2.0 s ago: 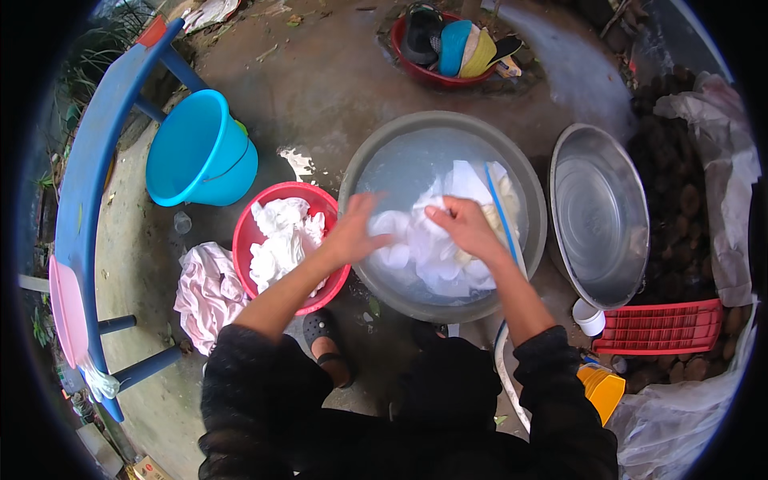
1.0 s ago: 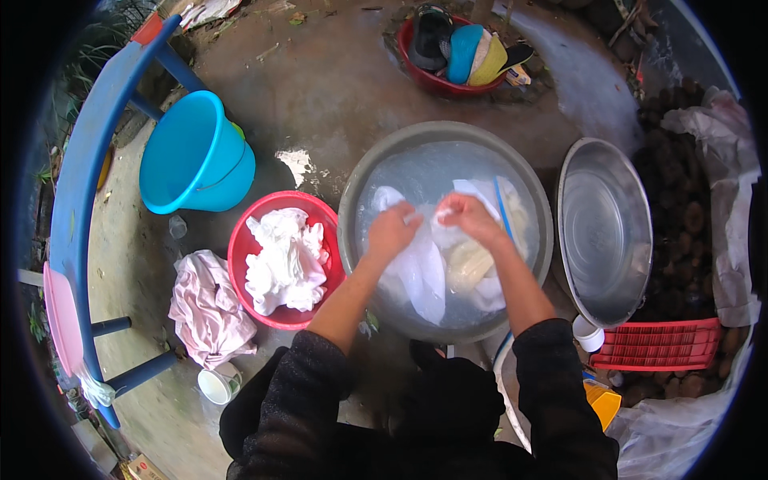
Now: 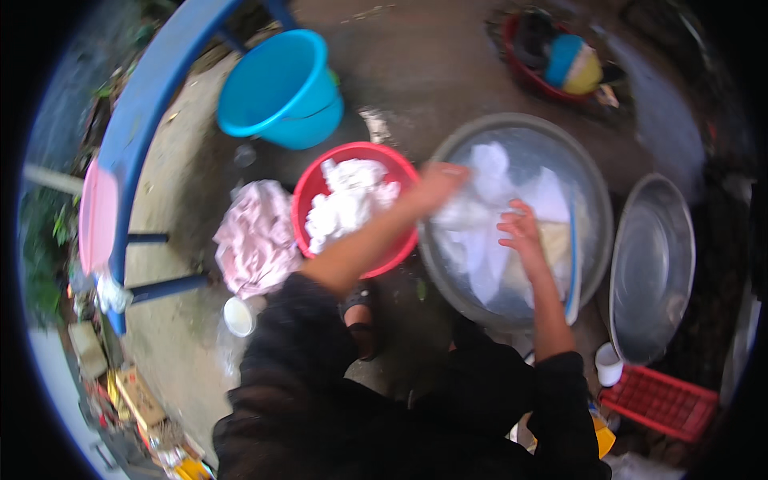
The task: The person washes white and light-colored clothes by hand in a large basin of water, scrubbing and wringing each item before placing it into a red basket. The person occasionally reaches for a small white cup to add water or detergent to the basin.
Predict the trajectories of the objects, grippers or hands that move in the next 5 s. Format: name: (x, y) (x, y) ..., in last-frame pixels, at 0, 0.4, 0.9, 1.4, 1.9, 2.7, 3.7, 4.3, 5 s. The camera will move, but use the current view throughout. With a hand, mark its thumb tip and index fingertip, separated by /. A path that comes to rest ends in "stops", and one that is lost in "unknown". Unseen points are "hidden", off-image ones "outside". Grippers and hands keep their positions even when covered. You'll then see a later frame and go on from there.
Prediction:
white garment: (482, 204) (507, 212) (517, 190) (535, 162) (495, 197) (534, 214) (518, 216) (537, 231) (383, 186)
cream garment: (546, 250) (546, 250) (546, 250) (546, 250) (546, 250) (546, 250) (546, 250) (546, 250) (533, 226)
left hand: (465, 175)/(463, 179) (460, 228)/(465, 197) (490, 214)/(497, 185) (504, 177)/(504, 154) (480, 203)/(469, 183) (526, 217)/(522, 205) (508, 199)/(509, 199) (544, 238)/(539, 207) (381, 169)/(377, 162)
right hand: (508, 223)/(512, 206) (518, 215)/(515, 204) (539, 195)/(546, 180) (561, 144)/(557, 140) (505, 210)/(504, 211) (533, 205)/(520, 199) (542, 201)/(528, 194) (551, 212)/(535, 206) (533, 248)/(545, 244)

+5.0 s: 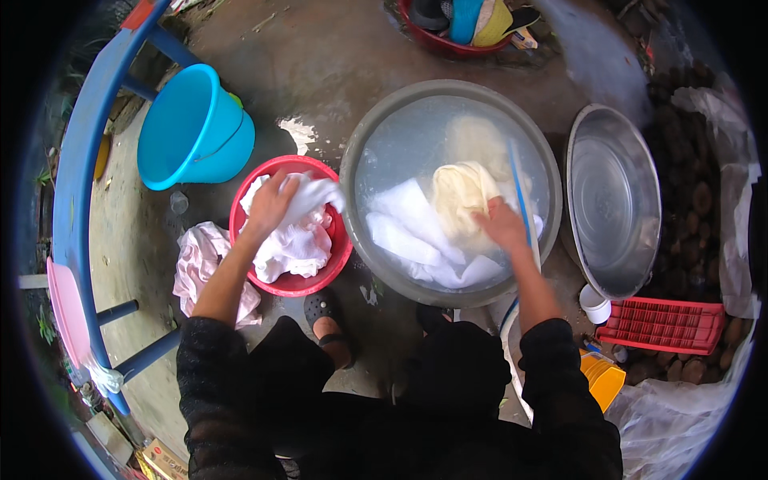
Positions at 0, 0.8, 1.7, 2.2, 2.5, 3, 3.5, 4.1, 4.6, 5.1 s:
white garment: (306, 198) (284, 213) (284, 213) (284, 213) (284, 213) (284, 213) hidden hidden hidden hidden
small white cloth: hidden hidden (403, 171) (411, 203) (435, 193) (457, 190) (283, 198) (281, 200) (281, 200) hidden
small white cloth: hidden hidden (432, 262) (432, 262) (432, 262) (432, 262) (430, 264) (453, 180) (434, 198) (437, 159)
cream garment: (466, 194) (478, 184) (467, 154) stops
left hand: (297, 183)/(293, 177) (413, 197)/(411, 191) (392, 199)/(387, 181) (393, 181)/(390, 184) (415, 175)/(417, 168) (468, 194)/(458, 179) (319, 225)/(314, 189) (415, 174)/(414, 159) (403, 194)/(410, 183) (436, 154)/(432, 134)
right hand: (477, 214)/(490, 205) (526, 171)/(528, 159) (426, 202)/(423, 184) (437, 198)/(433, 183) (463, 177)/(448, 170) (458, 176)/(441, 176) (461, 275)/(459, 261) (486, 176)/(483, 162) (466, 185)/(461, 186) (482, 151)/(461, 148)

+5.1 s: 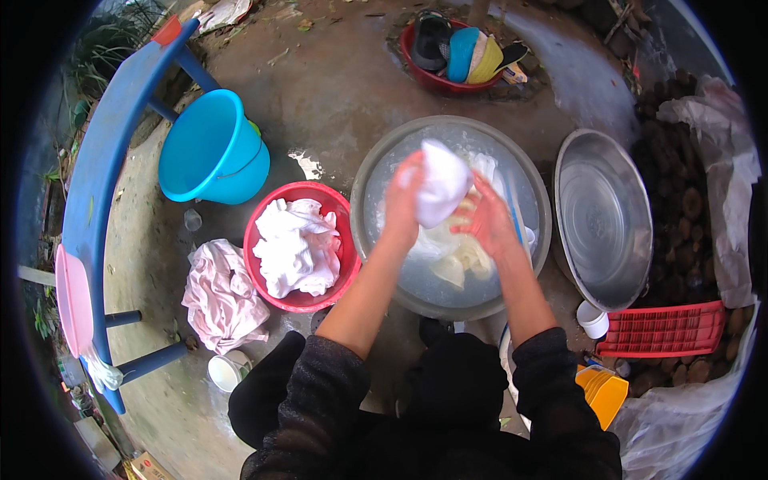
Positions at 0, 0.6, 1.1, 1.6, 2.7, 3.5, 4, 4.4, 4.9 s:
small white cloth: (440, 182) (435, 227) (306, 237) (303, 227) hidden hidden hidden hidden hidden
white sock: hidden hidden (447, 257) (525, 190) (438, 171) (342, 228) stops
thin white cloth: hidden hidden hidden (434, 249) (434, 249) (429, 213) (459, 225) (498, 229) (454, 232)
left hand: (439, 180)/(436, 164) (435, 189)/(427, 192) (337, 253)/(336, 227) (396, 177)/(403, 171) (443, 139)/(441, 151) (428, 241)/(428, 224) (426, 214)/(427, 211) (497, 251)/(485, 227) (438, 207)/(441, 218)
right hand: (478, 176)/(461, 176) (440, 206)/(425, 201) (440, 245)/(442, 251) (548, 191)/(546, 184) (445, 198)/(448, 164) (470, 237)/(464, 218) (477, 218)/(465, 206) (490, 221)/(471, 215) (459, 221)/(452, 209)

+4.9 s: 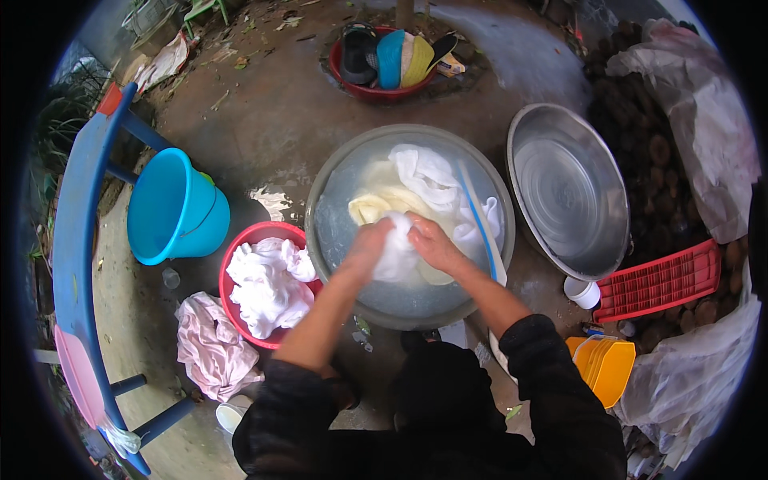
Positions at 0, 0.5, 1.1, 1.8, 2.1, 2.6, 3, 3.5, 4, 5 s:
thin white cloth: (397, 246) (282, 265) (262, 280) (262, 280) (262, 280) hidden hidden hidden hidden hidden
thin white cloth: (426, 174) (397, 206) (406, 236) (417, 235) (409, 222) (254, 262) (244, 239) stops
lavender-white sock: (486, 220) (486, 220) (486, 220) (486, 220) (486, 220) (460, 227) (445, 235) (400, 231) (430, 217) (290, 279)
left hand: (382, 222)/(390, 231) (303, 279)/(294, 251) (393, 269)/(378, 241) (436, 255)/(414, 221) (407, 213)/(399, 213) (269, 263)/(251, 251) (343, 249)/(336, 223) (383, 237)/(384, 227) (424, 217)/(422, 190) (248, 252)/(246, 254)
right hand: (406, 231)/(397, 220) (387, 240)/(391, 228) (429, 241)/(422, 231) (427, 212)/(402, 213) (405, 211)/(399, 213) (461, 234)/(464, 221) (457, 188)/(455, 189) (447, 233)/(431, 218) (452, 199)/(433, 193) (315, 272)/(313, 239)

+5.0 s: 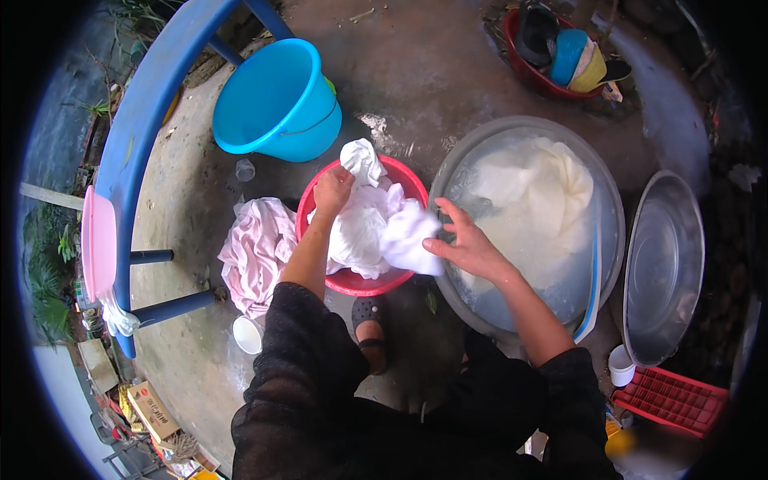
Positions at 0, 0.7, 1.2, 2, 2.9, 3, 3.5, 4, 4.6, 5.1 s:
thin white cloth: (360, 162) (356, 172) (336, 177) (361, 191) hidden hidden hidden hidden hidden hidden
cream garment: (530, 204) (530, 204) (530, 204) (527, 199) (595, 256) (608, 242) (533, 228) (700, 252) (644, 234) (607, 281)
left hand: (350, 177)/(347, 179) (325, 157)/(332, 161) (313, 169)/(325, 165) (386, 226)/(389, 220) (638, 183)/(619, 182) (734, 162)/(710, 150) (561, 2)/(547, 16) (528, 208)/(506, 158) unknown
right hand: (431, 237)/(440, 200) (457, 232)/(452, 220) (496, 260)/(499, 248) (524, 273)/(518, 254) (508, 279)/(527, 252) (512, 271)/(534, 240) (587, 212)/(579, 209) unknown

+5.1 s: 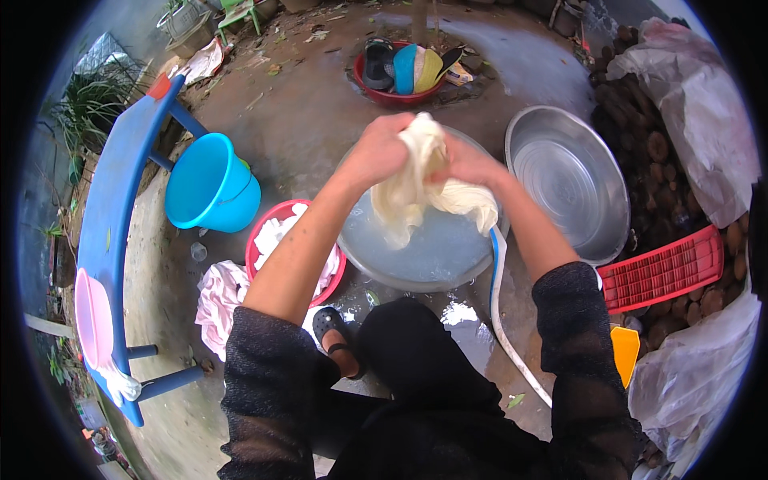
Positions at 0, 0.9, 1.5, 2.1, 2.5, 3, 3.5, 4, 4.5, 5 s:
cream garment: (418, 174) (489, 78) (432, 113) (488, 108) (453, 181) (420, 220) (415, 222) (416, 214) (433, 212) (441, 208)
left hand: (421, 138)/(426, 133) (432, 159)/(427, 145) outside (407, 176)/(407, 165) (381, 164)/(392, 169) (405, 173)/(422, 181) (389, 186)/(387, 191) (424, 240)/(407, 219) (362, 262)/(368, 266) (285, 310)/(287, 312)
right hand: (423, 177)/(411, 135) outside (478, 20)/(471, 16) (520, 27)/(508, 31) (534, 114)/(530, 117) (432, 214)/(421, 198) (429, 212)/(416, 207) (429, 220)/(416, 205) (457, 186)/(440, 180) (480, 178)/(455, 170)

